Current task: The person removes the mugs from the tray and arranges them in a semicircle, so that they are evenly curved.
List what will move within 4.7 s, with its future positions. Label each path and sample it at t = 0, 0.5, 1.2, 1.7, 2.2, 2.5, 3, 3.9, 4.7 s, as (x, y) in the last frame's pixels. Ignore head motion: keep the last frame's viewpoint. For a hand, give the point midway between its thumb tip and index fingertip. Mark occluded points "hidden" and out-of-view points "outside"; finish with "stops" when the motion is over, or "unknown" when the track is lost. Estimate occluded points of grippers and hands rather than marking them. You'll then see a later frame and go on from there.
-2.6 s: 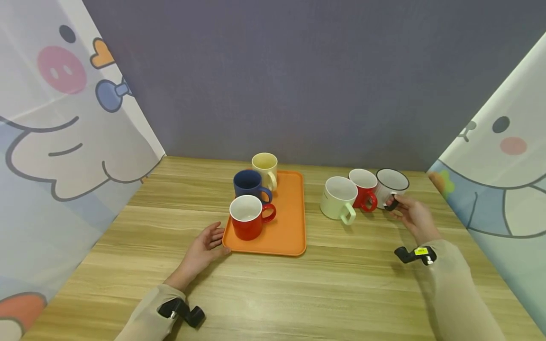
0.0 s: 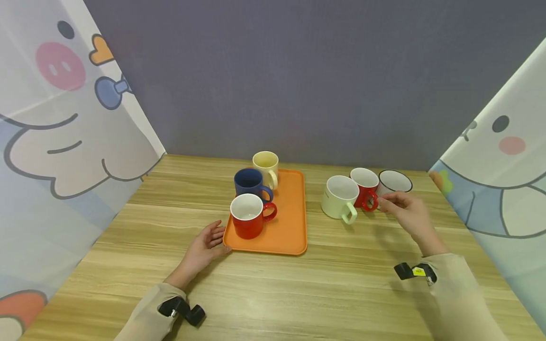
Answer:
large red mug: (247, 216) (247, 216) (247, 216) (247, 216) (247, 216) (247, 216) (247, 216) (253, 217) (273, 200)
right hand: (384, 201) (356, 207) (308, 214) (283, 215) (269, 213) (265, 212) (268, 213) (275, 221) (297, 207)

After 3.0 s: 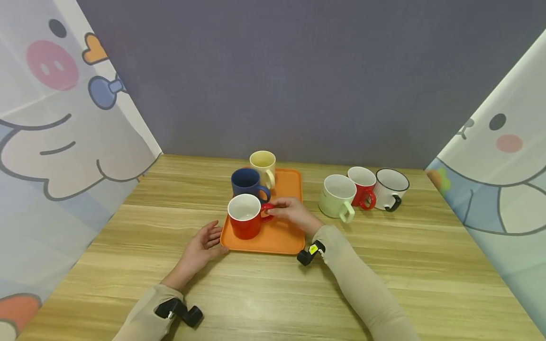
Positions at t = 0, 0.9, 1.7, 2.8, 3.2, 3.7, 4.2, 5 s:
large red mug: (245, 216) (250, 217) (271, 200) (312, 179) (334, 174) (355, 175) (382, 177) (414, 185)
right hand: (265, 213) (273, 221) (294, 207) (337, 191) (360, 187) (384, 190) (410, 194) (444, 205)

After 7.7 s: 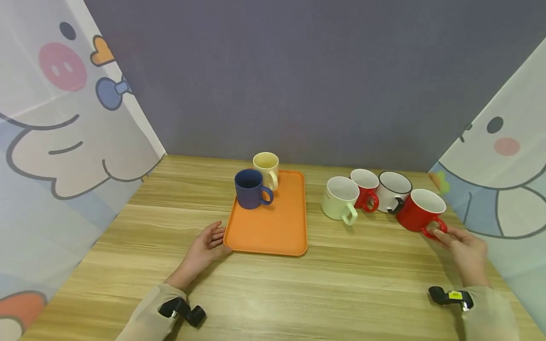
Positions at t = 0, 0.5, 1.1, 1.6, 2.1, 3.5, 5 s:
right hand: (442, 234) (441, 234) (448, 223) (452, 205) (416, 194) (310, 197) (265, 196)

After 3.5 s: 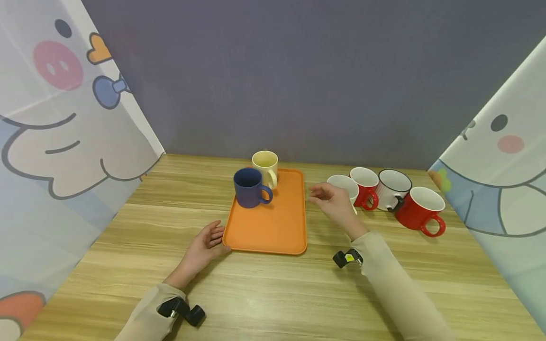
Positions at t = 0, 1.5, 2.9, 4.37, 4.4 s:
dark blue mug: (248, 188) (248, 187) (250, 187) (263, 186) (264, 186)
right hand: (309, 196) (264, 195) (262, 194) (279, 193) (279, 193)

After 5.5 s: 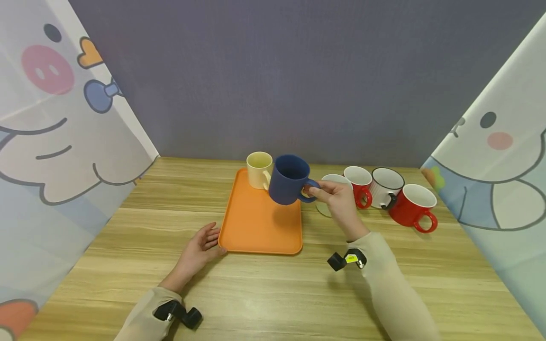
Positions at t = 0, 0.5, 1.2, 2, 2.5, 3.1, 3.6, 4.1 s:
dark blue mug: (288, 180) (310, 176) (345, 177) (377, 186) (391, 194) (403, 209) (411, 220) (415, 227)
right hand: (309, 188) (333, 186) (370, 188) (405, 201) (420, 211) (434, 227) (443, 237) (445, 244)

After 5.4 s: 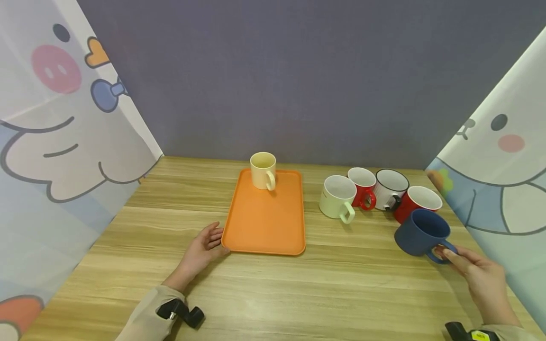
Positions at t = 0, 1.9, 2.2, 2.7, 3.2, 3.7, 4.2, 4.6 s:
right hand: (453, 253) (447, 216) (425, 209) (389, 204) (359, 203) (326, 205) (305, 204) (293, 199)

